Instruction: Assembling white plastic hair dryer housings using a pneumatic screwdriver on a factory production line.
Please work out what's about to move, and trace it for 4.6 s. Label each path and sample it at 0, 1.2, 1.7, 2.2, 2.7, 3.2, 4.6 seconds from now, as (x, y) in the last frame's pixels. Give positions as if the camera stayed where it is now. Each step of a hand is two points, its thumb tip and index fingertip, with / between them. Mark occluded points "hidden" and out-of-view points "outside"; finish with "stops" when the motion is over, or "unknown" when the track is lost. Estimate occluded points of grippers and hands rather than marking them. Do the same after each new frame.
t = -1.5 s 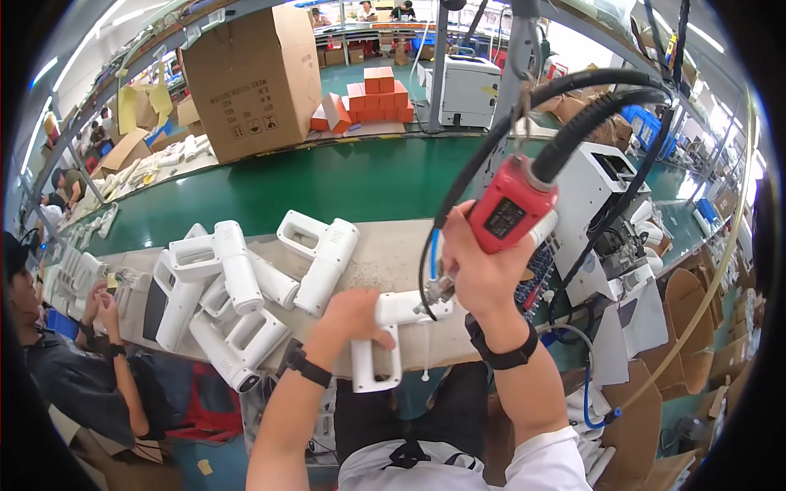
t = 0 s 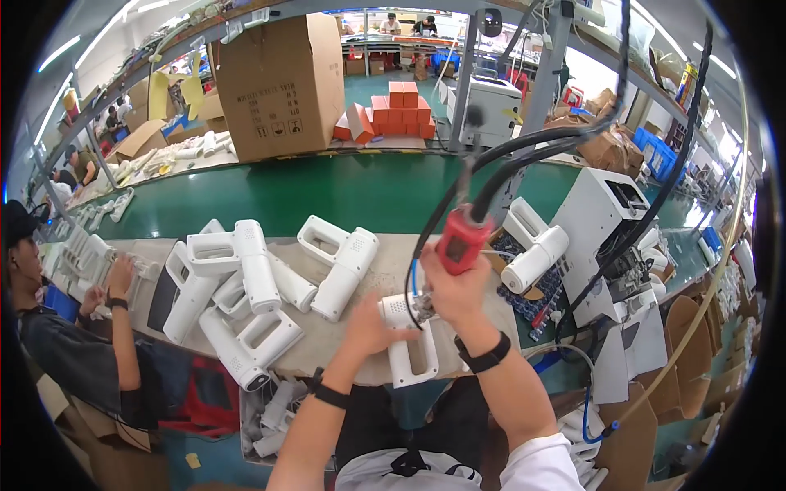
red pneumatic screwdriver: (462, 243) (431, 217) (402, 240) (457, 213) (445, 236) (529, 243) (488, 219)
white plastic hair dryer housing: (409, 327) (411, 326) (411, 324) (412, 319) (415, 323) (411, 288) (404, 291)
left hand: (415, 331)/(391, 296) (412, 329)/(378, 292) (415, 335)/(389, 295) (414, 333)/(377, 291) (418, 337)/(384, 299) (408, 314)/(377, 281) (406, 316)/(380, 284)
right hand: (425, 245)/(429, 250) (381, 225)/(384, 230) (366, 245)/(371, 250) (403, 224)/(407, 227) (403, 241)/(407, 244) (475, 249)/(479, 246) (431, 237)/(435, 233)

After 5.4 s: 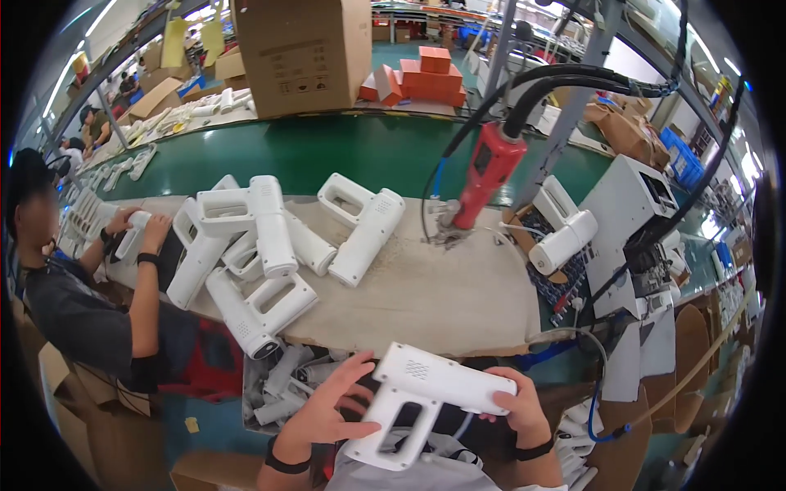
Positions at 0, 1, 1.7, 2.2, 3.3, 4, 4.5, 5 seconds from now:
red pneumatic screwdriver: (489, 172) (489, 172) (587, 202) (629, 236) (625, 224) (641, 216) (569, 197) (534, 194)
white plastic hair dryer housing: (366, 226) (366, 226) (431, 251) (413, 282) (416, 289) (414, 288) stops
left hand: (373, 424)/(367, 364) (367, 290)/(355, 246) (439, 312)/(452, 273) (460, 298)/(450, 260) (461, 297)/(483, 285) (472, 280)/(479, 272) (474, 302)/(455, 268) (470, 297)/(452, 283)
right hand: (494, 398)/(489, 377) (541, 468)/(539, 458) (533, 200)/(545, 188) (574, 231)/(580, 225) (563, 210)/(566, 209) (573, 201)/(576, 202) (524, 192)/(528, 193) (497, 191)/(500, 200)

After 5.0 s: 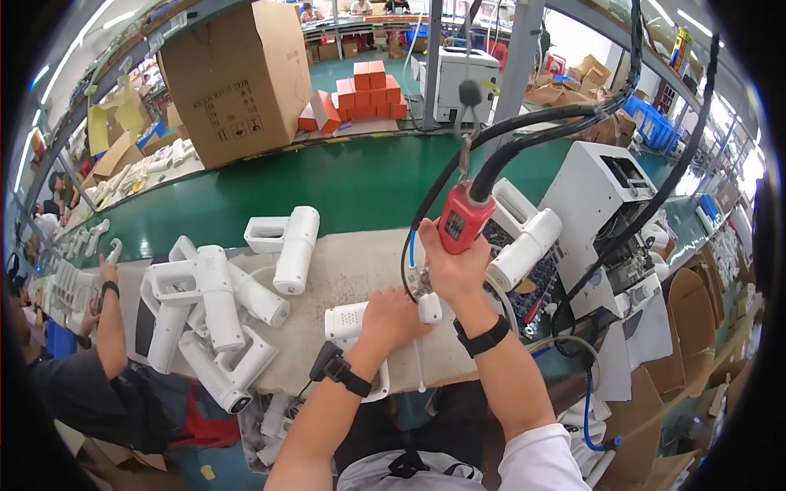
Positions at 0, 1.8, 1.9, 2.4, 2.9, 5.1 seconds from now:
red pneumatic screwdriver: (463, 222) (591, 283) (584, 312) (566, 347) (536, 334) (492, 262)
white plastic hair dryer housing: (362, 327) (377, 339) (376, 340) (373, 334) (374, 335) (375, 343)
left hand: (429, 326)/(409, 313) (377, 368)/(363, 313) (376, 371)/(362, 317) (379, 378)/(362, 323) (382, 377)/(363, 323) (375, 364)/(350, 322)
right hand: (424, 224)/(430, 231) (607, 301)/(553, 254) (565, 327)/(534, 280) (543, 350)/(517, 314) (460, 339)/(457, 306) (448, 275)/(453, 269)

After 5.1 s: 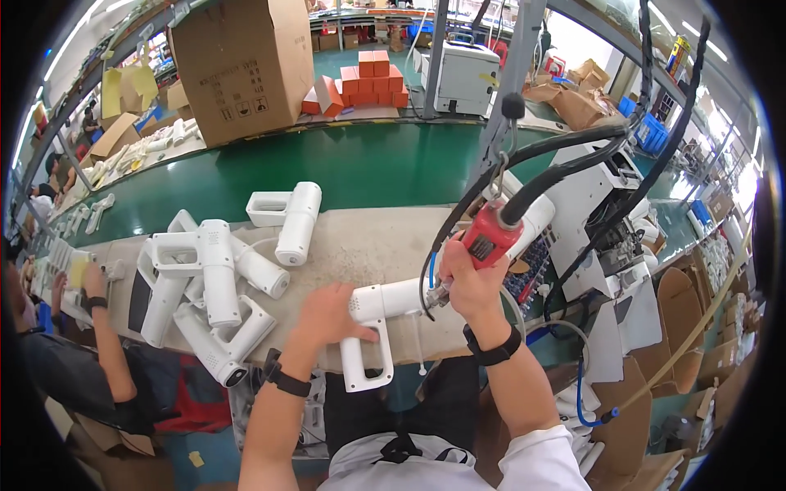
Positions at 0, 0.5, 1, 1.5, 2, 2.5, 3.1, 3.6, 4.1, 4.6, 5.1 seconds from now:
red pneumatic screwdriver: (489, 238) (436, 188) (389, 198) (439, 205) (438, 170) (353, 179) (358, 190) (361, 208) (366, 207) (489, 220) (483, 228)
white plastic hair dryer housing: (375, 314) (375, 314) (374, 316) (380, 304) (379, 302) (384, 304) (381, 300) (381, 300) (377, 299) (382, 264) (378, 264)
left hand: (374, 337)/(350, 295) (379, 329)/(356, 292) (382, 330)/(357, 296) (384, 313)/(368, 278) (370, 324)/(346, 284) (374, 317)/(351, 289) (378, 315)/(338, 274) (381, 316)/(347, 278) (376, 313)/(337, 273) (381, 287)/(348, 257) (374, 290)/(344, 258)
right hand: (452, 238)/(456, 235) (389, 192)/(395, 199) (358, 205)/(366, 217) (395, 210)/(399, 227) (384, 174)/(384, 186) (324, 187)/(330, 201) (324, 201)/(334, 211) (323, 213)/(332, 225) (339, 213)/(347, 226) (472, 194)/(457, 195) (434, 224)/(435, 228)

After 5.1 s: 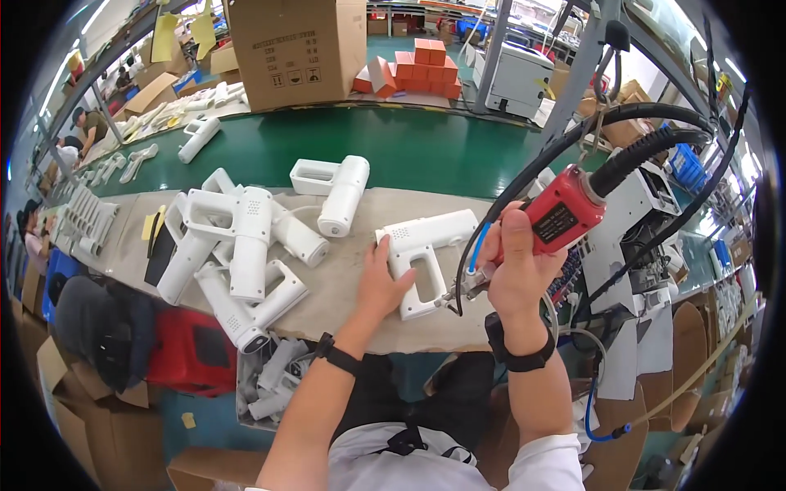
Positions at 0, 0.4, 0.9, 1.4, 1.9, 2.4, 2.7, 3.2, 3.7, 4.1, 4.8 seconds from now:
red pneumatic screwdriver: (555, 217) (510, 222) (481, 215) (547, 147) (490, 173) (490, 173) (490, 173) (490, 173) (599, 209) (635, 239) (581, 209)
white plastic hair dryer housing: (419, 247) (413, 249) (407, 248) (416, 250) (374, 367) (514, 447) (570, 474) hidden hidden hidden hidden
white plastic hair dryer housing: (243, 233) (243, 233) (243, 233) (243, 233) (243, 233) (239, 234) (245, 231) (307, 219) (400, 288) (404, 295) (403, 295)
left hand: (412, 272)/(385, 236) (410, 273)/(384, 237) (411, 269)/(384, 235) (407, 275)/(381, 239) (339, 398)/(328, 350) (241, 276)/(224, 248) (242, 280)/(230, 244) (303, 310)/(296, 272) (427, 379)/(424, 327) (458, 328)/(450, 283) (468, 316)/(450, 286)
right hand: (506, 208)/(502, 213) (470, 219)/(473, 222) (423, 220)/(426, 223) (505, 157)/(493, 161) (442, 368)/(446, 343) (556, 459)/(547, 451) (571, 490)/(560, 488) (464, 262)/(538, 196) (548, 204)/(548, 204) (566, 226)/(564, 228) (527, 206)/(530, 208)

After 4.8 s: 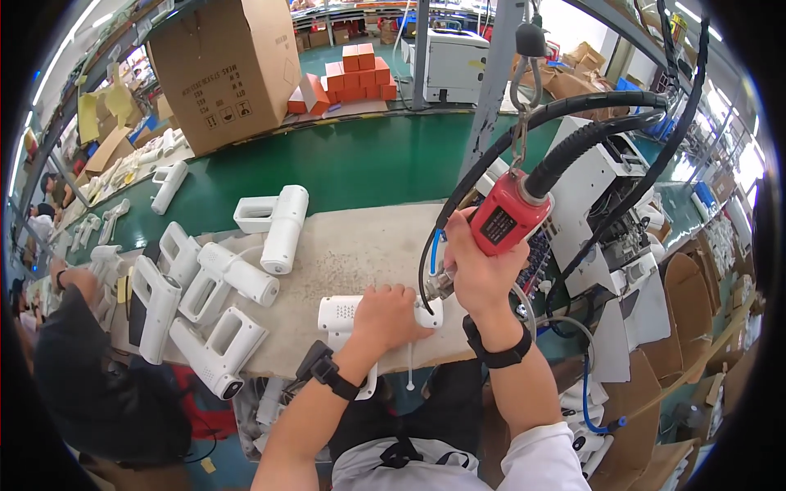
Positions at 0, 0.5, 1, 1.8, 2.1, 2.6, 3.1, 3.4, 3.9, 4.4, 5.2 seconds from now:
red pneumatic screwdriver: (505, 217) (504, 214) (512, 222) (521, 231) (525, 238) (507, 230) (382, 185) (350, 206) (394, 213) (457, 219) (473, 279)
white plastic hair dryer housing: (359, 322) (356, 324) (358, 323) (358, 324) (359, 322) (365, 324) (368, 322) (372, 321) (372, 308) (366, 308) (366, 308)
white plastic hair dryer housing: (158, 308) (158, 308) (158, 308) (158, 308) (158, 308) (158, 308) (158, 308) (158, 308) (158, 308) (156, 330) (280, 440)
left hand: (431, 330)/(407, 302) (421, 307)/(411, 293) (433, 326)/(413, 296) (429, 324)/(408, 296) (428, 321)/(404, 294) (375, 335)/(360, 283) (380, 343)/(356, 303) (385, 336)/(357, 294) (385, 317)/(361, 286) (177, 377)/(139, 345) (300, 473)/(276, 458)
right hand: (453, 218)/(457, 218) (438, 213)/(447, 210) (452, 219)/(457, 216) (458, 220)/(462, 223) (461, 230)/(465, 232) (435, 221)/(442, 225) (354, 192)/(362, 205) (337, 207)/(347, 220) (368, 219)/(376, 221) (450, 202)/(449, 193) (488, 224)/(467, 212)

